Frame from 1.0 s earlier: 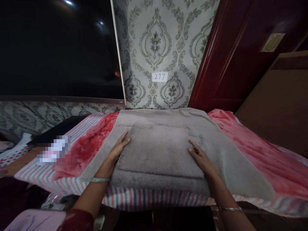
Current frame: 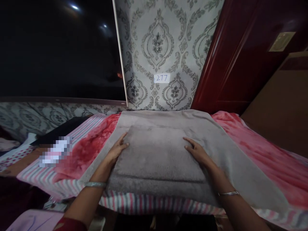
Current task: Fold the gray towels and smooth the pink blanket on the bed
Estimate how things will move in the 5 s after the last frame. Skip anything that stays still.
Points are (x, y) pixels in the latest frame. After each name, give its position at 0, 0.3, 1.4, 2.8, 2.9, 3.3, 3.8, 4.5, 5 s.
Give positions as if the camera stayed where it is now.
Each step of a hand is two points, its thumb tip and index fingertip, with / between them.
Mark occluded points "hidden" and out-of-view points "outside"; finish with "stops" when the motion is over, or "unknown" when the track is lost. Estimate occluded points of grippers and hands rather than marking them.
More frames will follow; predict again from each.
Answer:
left hand: (130, 142)/(127, 132) (127, 142)/(126, 137) (128, 145)/(127, 139) (127, 150)/(123, 141) (127, 149)/(123, 141) (126, 150)/(123, 142) (127, 149)/(123, 141) (126, 148)/(123, 141) (133, 140)/(130, 132)
right hand: (186, 145)/(182, 137) (179, 143)/(177, 134) (141, 145)/(144, 137) (156, 148)/(156, 138) (161, 145)/(162, 136) (156, 138)/(158, 129) (171, 136)/(174, 130) (185, 145)/(186, 136) (183, 145)/(185, 134)

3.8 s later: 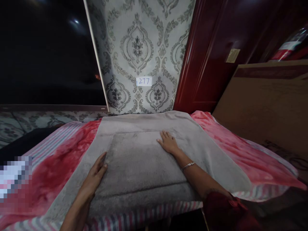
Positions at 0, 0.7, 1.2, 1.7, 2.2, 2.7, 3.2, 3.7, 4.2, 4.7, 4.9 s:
folded gray plush towel: (141, 159) (141, 159) (146, 159) (144, 152) (143, 155) stops
left hand: (111, 162)/(106, 153) (110, 161)/(106, 152) (118, 149)/(113, 141) (114, 144)/(108, 134) (110, 163)/(104, 153) (111, 167)/(105, 156) (111, 168)/(106, 154) (111, 168)/(105, 155) (110, 161)/(103, 153) (115, 145)/(106, 142) (116, 143)/(107, 140)
right hand: (158, 139)/(161, 133) (172, 147)/(172, 138) (170, 148)/(171, 136) (168, 142)/(169, 130) (170, 153)/(172, 140) (161, 150)/(160, 140) (132, 177)/(133, 160) (168, 168)/(169, 156) (171, 156)/(171, 144) (171, 153)/(172, 143) (170, 147)/(171, 139)

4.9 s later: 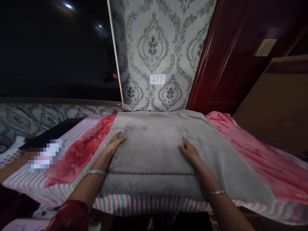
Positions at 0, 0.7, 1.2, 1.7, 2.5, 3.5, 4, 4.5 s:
folded gray plush towel: (152, 149) (152, 149) (152, 149) (152, 149) (152, 149) (152, 149) (152, 150) (162, 151)
left hand: (128, 135)/(121, 132) (126, 138)/(121, 132) (126, 138)/(120, 131) (125, 137)/(120, 131) (126, 139)/(125, 133) (126, 140)/(126, 133) (125, 139)/(125, 131) (133, 139)/(135, 130)
right hand: (179, 145)/(180, 137) (176, 142)/(177, 133) (176, 143)/(176, 133) (177, 142)/(176, 134) (176, 142)/(175, 135) (176, 141)/(175, 134) (176, 140)/(175, 133) (189, 143)/(187, 135)

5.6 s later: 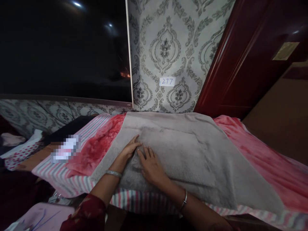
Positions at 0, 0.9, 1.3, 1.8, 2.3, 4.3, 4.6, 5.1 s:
folded gray plush towel: (168, 158) (182, 133) (173, 134) (165, 151) (171, 154) (159, 158) (162, 157) (162, 157)
left hand: (142, 144)/(141, 135) (157, 126)/(154, 119) (141, 101)/(139, 98) (161, 121)/(157, 119) (155, 133)/(151, 135) unknown
right hand: (142, 170)/(138, 151) (184, 122)/(181, 116) (207, 100)/(205, 93) (190, 130)/(189, 127) (200, 142)/(201, 141) (183, 139)/(183, 131) (177, 141)/(176, 134) (178, 142)/(177, 134)

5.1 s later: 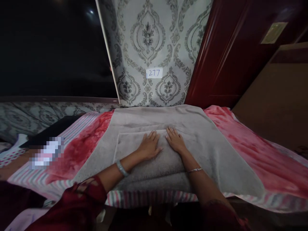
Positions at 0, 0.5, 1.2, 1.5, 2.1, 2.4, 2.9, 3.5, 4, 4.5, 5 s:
left hand: (161, 149)/(159, 136) (142, 146)/(140, 135) (152, 159)/(151, 145) (151, 160)/(150, 146) (144, 156)/(143, 145) (177, 167)/(171, 149) (138, 160)/(132, 147) (161, 143)/(161, 133) (140, 139)/(137, 131) (155, 135)/(154, 127) (139, 134)/(137, 128)
right hand: (166, 136)/(166, 129) (167, 137)/(166, 129) (157, 146)/(156, 136) (158, 148)/(156, 138) (172, 137)/(169, 130) (172, 148)/(167, 139) (172, 148)/(167, 139) (164, 138)/(162, 130) (164, 138)/(162, 131) (160, 130)/(158, 124) (160, 131)/(159, 125)

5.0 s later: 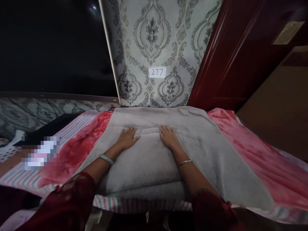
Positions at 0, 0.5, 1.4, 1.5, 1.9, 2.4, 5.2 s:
left hand: (139, 137)/(137, 130) (135, 148)/(131, 135) (124, 169)/(126, 156) stops
right hand: (161, 134)/(159, 128) (161, 138)/(161, 130) (162, 155)/(160, 144) (166, 153)/(165, 142) (181, 148)/(182, 141) (175, 142)/(178, 138) (184, 160)/(182, 153)

